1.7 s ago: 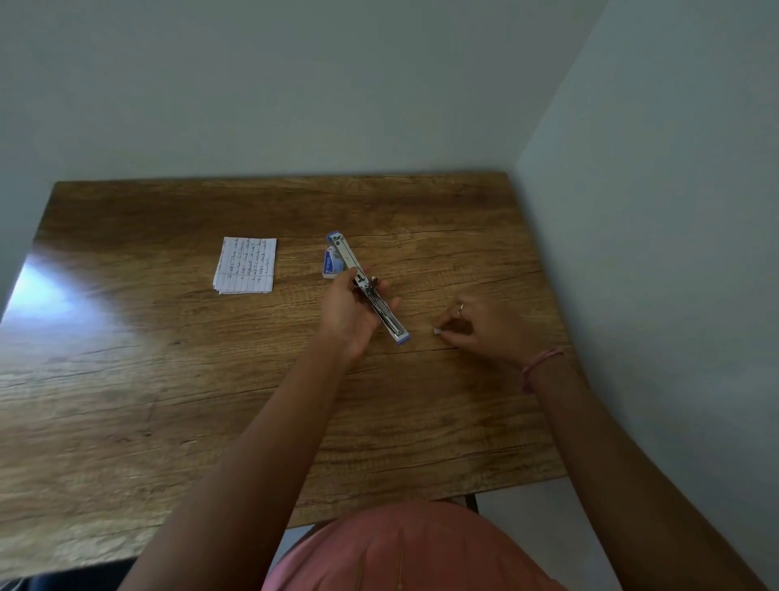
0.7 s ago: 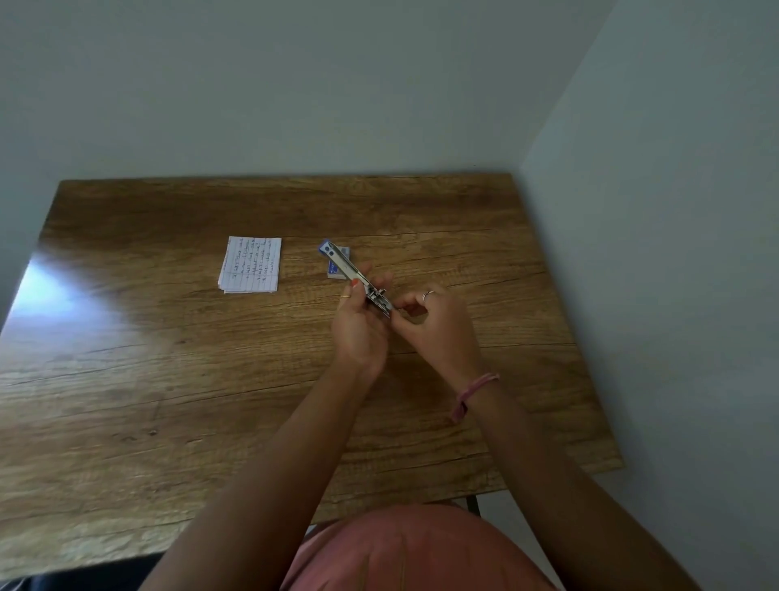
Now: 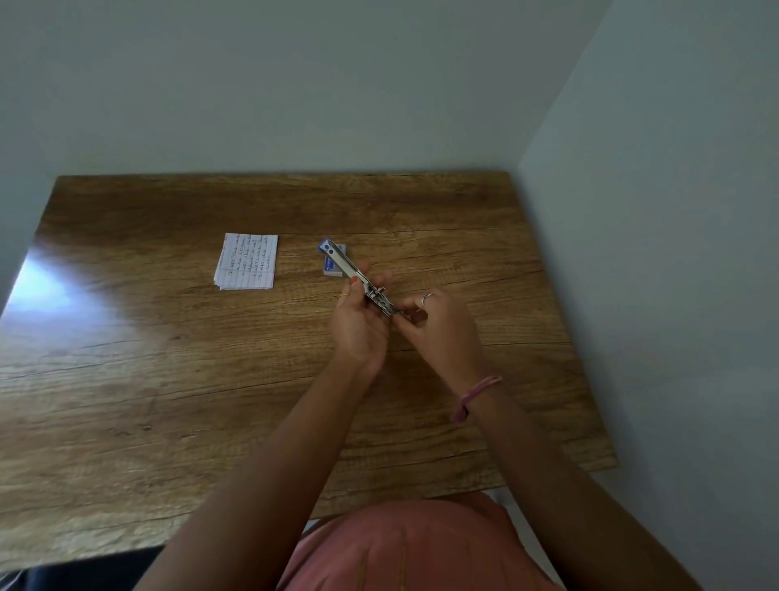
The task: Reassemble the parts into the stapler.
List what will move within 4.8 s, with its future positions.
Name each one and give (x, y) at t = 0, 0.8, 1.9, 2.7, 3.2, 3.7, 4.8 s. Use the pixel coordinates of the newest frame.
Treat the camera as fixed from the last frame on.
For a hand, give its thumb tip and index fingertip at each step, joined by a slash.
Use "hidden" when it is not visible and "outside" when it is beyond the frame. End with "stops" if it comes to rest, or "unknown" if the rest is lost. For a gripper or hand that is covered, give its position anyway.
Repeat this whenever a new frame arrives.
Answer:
metal stapler with blue tips: (371, 290) (388, 299) (399, 294) (407, 300) (404, 301) (404, 300) (396, 290)
left hand: (358, 281)/(372, 264) (377, 281)/(395, 273) (390, 278)/(409, 271) (400, 283)/(421, 277) (397, 287)/(415, 280) (393, 284)/(413, 277) (385, 274)/(404, 261)
right hand: (391, 312)/(392, 301) (407, 325)/(393, 309) (417, 322)/(412, 310) (420, 323)/(413, 313) (420, 325)/(409, 313) (445, 322)/(419, 320) (443, 329)/(411, 314)

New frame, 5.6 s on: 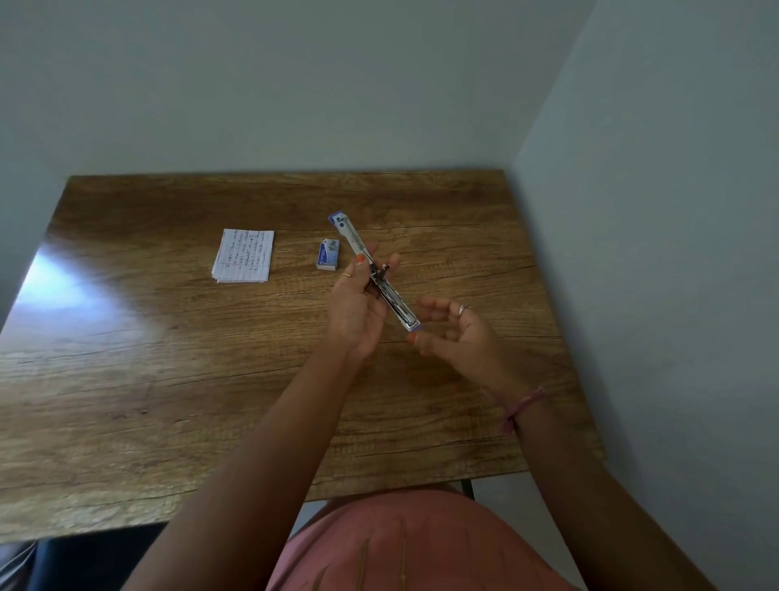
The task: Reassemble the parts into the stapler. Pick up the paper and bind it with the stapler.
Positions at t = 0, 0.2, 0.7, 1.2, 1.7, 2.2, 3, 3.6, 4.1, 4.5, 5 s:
metal stapler with blue tips: (376, 273) (378, 280) (372, 281) (335, 262) (354, 275) (356, 297) (368, 300) (399, 284) (392, 253) (383, 245) (381, 244)
left hand: (364, 260)/(377, 248) (374, 266)/(381, 251) (391, 291)/(376, 251) (317, 254)/(339, 248) (347, 297)/(359, 288) (352, 312)/(365, 323) (361, 313)/(372, 319) (334, 284)/(314, 253) (335, 265)/(320, 241) (336, 262)/(321, 240) (327, 258)/(311, 237)
right hand: (408, 337)/(417, 300) (393, 345)/(407, 302) (398, 328)/(410, 295) (380, 300)/(389, 272) (370, 272)/(372, 250) (371, 257)/(337, 270) (374, 262)/(355, 276) (388, 263)/(390, 260) (377, 250)/(408, 230) (370, 239)/(397, 222) (369, 239)/(401, 220)

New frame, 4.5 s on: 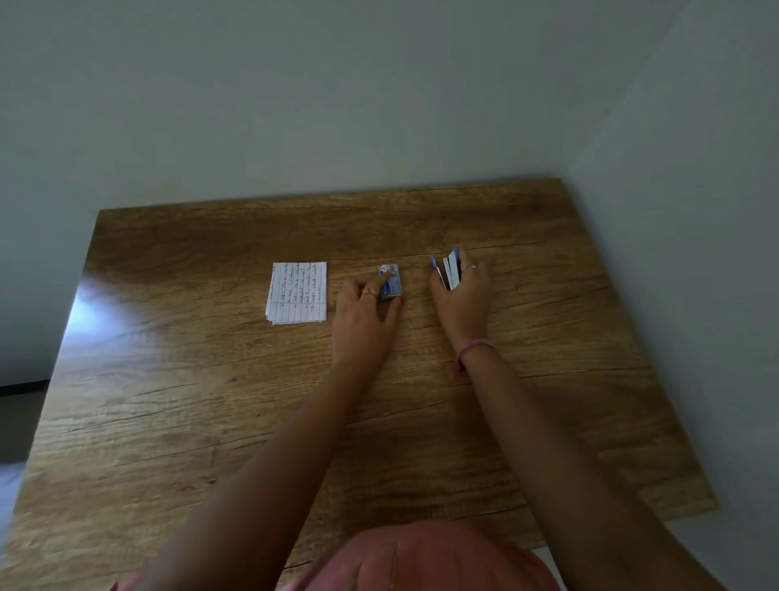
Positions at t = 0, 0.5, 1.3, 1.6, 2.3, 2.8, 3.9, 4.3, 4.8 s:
metal stapler with blue tips: (449, 274) (448, 274) (447, 281) (447, 281) (447, 281) (447, 281) (451, 281) (444, 291) (435, 306)
stack of handwritten lined paper: (298, 292) (298, 292) (303, 292) (302, 297) (360, 298) (392, 285) (379, 289) (368, 277) (358, 281)
left hand: (399, 295)/(378, 270) (393, 294)/(373, 271) (268, 293)/(268, 286) (293, 289)/(279, 281) (346, 298)/(346, 285) (370, 296)/(357, 285) (369, 289)/(359, 276) (373, 291)/(366, 264) (368, 294)/(356, 268)
right hand: (433, 267)/(459, 246) (432, 268)/(464, 244) (321, 306)/(332, 278) (321, 301)/(338, 277) (370, 309)/(372, 301) (400, 301)/(404, 288) (441, 278)/(459, 259) (438, 296)/(440, 283) (454, 310)/(450, 301)

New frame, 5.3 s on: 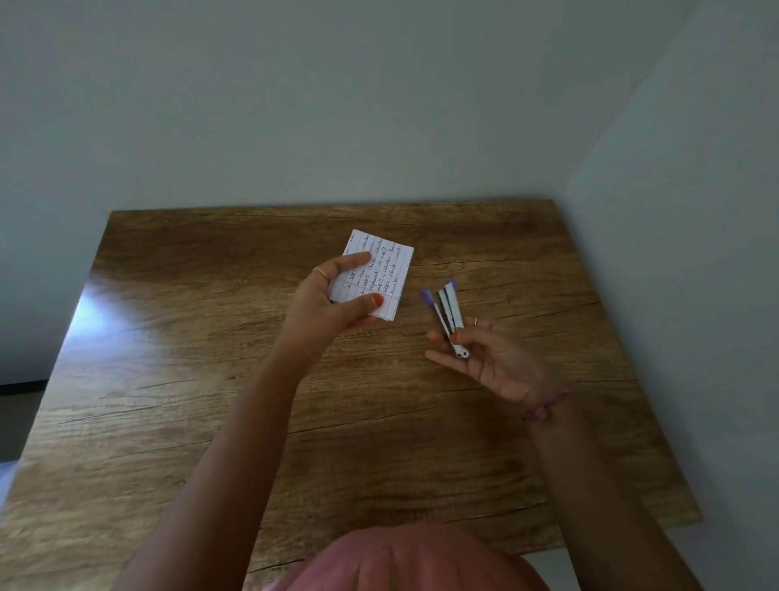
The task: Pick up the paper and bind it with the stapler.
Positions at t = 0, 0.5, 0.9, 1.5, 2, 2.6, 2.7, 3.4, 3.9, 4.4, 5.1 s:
metal stapler with blue tips: (449, 318) (440, 334) (436, 332) (433, 329) (426, 324) (414, 323) (415, 318) (434, 310) (433, 314) (427, 315) (432, 308)
stack of handwritten lined paper: (372, 274) (389, 267) (404, 276) (409, 278) (405, 266) (398, 265) (397, 260) stops
left hand: (383, 301)/(373, 258) (400, 294)/(391, 250) (407, 301)/(409, 256) (411, 278)/(385, 194) (442, 300)/(432, 279) (424, 295)/(419, 278) (424, 291)/(418, 271) (392, 280)/(407, 266) (395, 278)/(407, 263) (444, 287)/(431, 265) (397, 282)/(405, 271)
right hand: (449, 340)/(431, 321) (423, 328)/(411, 308) (439, 292)/(405, 297) (429, 294)/(407, 296) (424, 285)/(403, 282) (406, 285)/(393, 287) (404, 280)/(393, 282) (440, 270)/(409, 270) (436, 278)/(411, 278) (424, 284)/(408, 280) (439, 273)/(412, 273)

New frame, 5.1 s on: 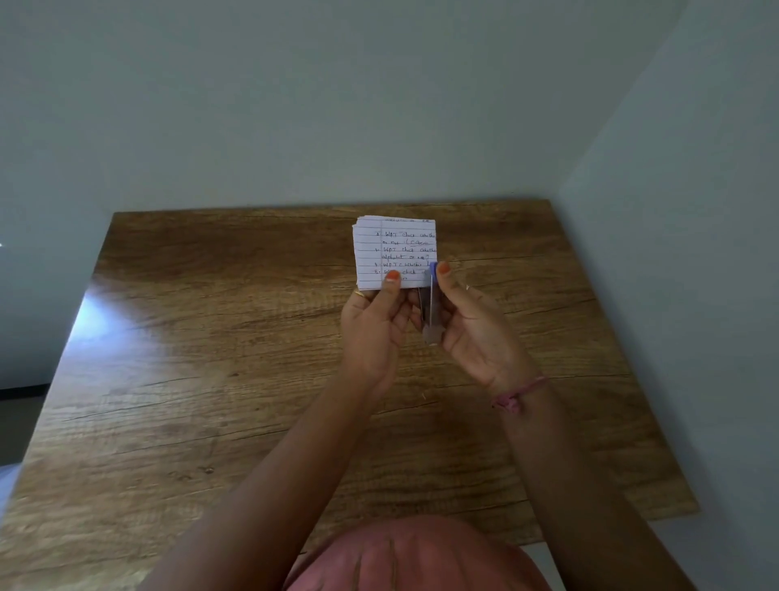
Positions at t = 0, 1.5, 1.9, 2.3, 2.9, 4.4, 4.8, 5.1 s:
metal stapler with blue tips: (432, 302) (463, 326) stops
stack of handwritten lined paper: (396, 252) (408, 300) (410, 303) (411, 303) (417, 318) (399, 295) (393, 296) (397, 272)
left hand: (398, 278)/(405, 267) (387, 304)/(398, 291) (374, 293)/(391, 283) (386, 293)/(389, 285) (400, 313)/(397, 289) (382, 263)/(380, 268) (381, 263)/(379, 266) (388, 280)/(368, 265)
right hand: (439, 268)/(412, 269) (425, 306)/(414, 290) (432, 296)/(415, 280) (442, 294)/(417, 285) (418, 303)/(408, 301) (411, 289)/(408, 283) (412, 313)/(412, 303) (409, 300)/(407, 295)

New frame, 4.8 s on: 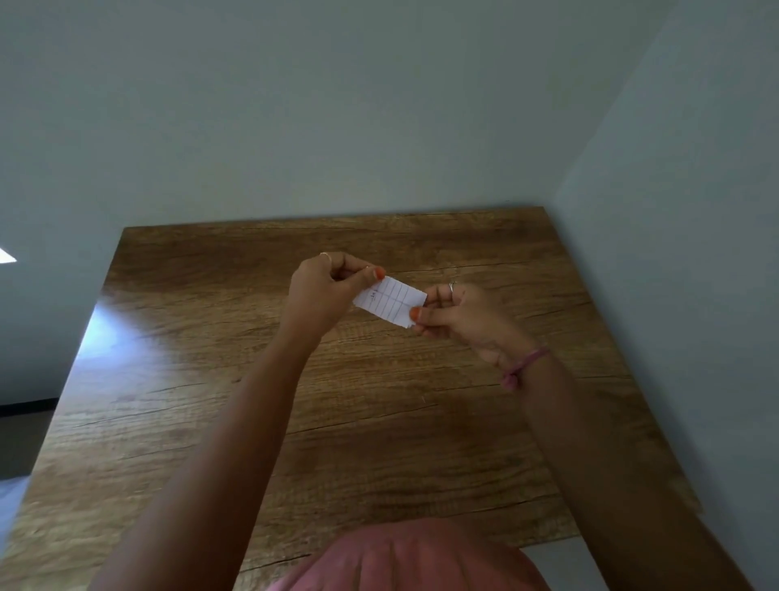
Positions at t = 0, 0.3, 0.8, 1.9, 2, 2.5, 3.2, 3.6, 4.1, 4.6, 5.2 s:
metal stapler with blue tips: (456, 325) (456, 324) (455, 322) (434, 325) (433, 326) (416, 332) (416, 319) (415, 319) (423, 321) (456, 325) (433, 321)
stack of handwritten lined paper: (391, 300) (394, 277) (377, 285) (402, 294) (403, 294) (398, 296) (406, 269) (405, 269) (406, 271) (389, 289) (382, 308)
left hand: (379, 269)/(377, 271) (385, 285)/(366, 270) (381, 286)/(373, 264) (397, 302)/(417, 265) (398, 301)/(419, 266) (393, 300)/(415, 263) (420, 292)/(415, 282) (401, 286)/(409, 279) (381, 279)/(393, 280) (367, 278)/(370, 264) (392, 313)/(395, 276)
right hand: (409, 317)/(409, 307) (406, 304)/(405, 299) (446, 351)/(455, 311) (426, 291)/(399, 314) (421, 296)/(399, 319) (406, 305)/(391, 322) (401, 291)/(386, 297) (397, 287)/(386, 295) (430, 291)/(403, 296) (461, 296)/(433, 307) (429, 291)/(408, 311)

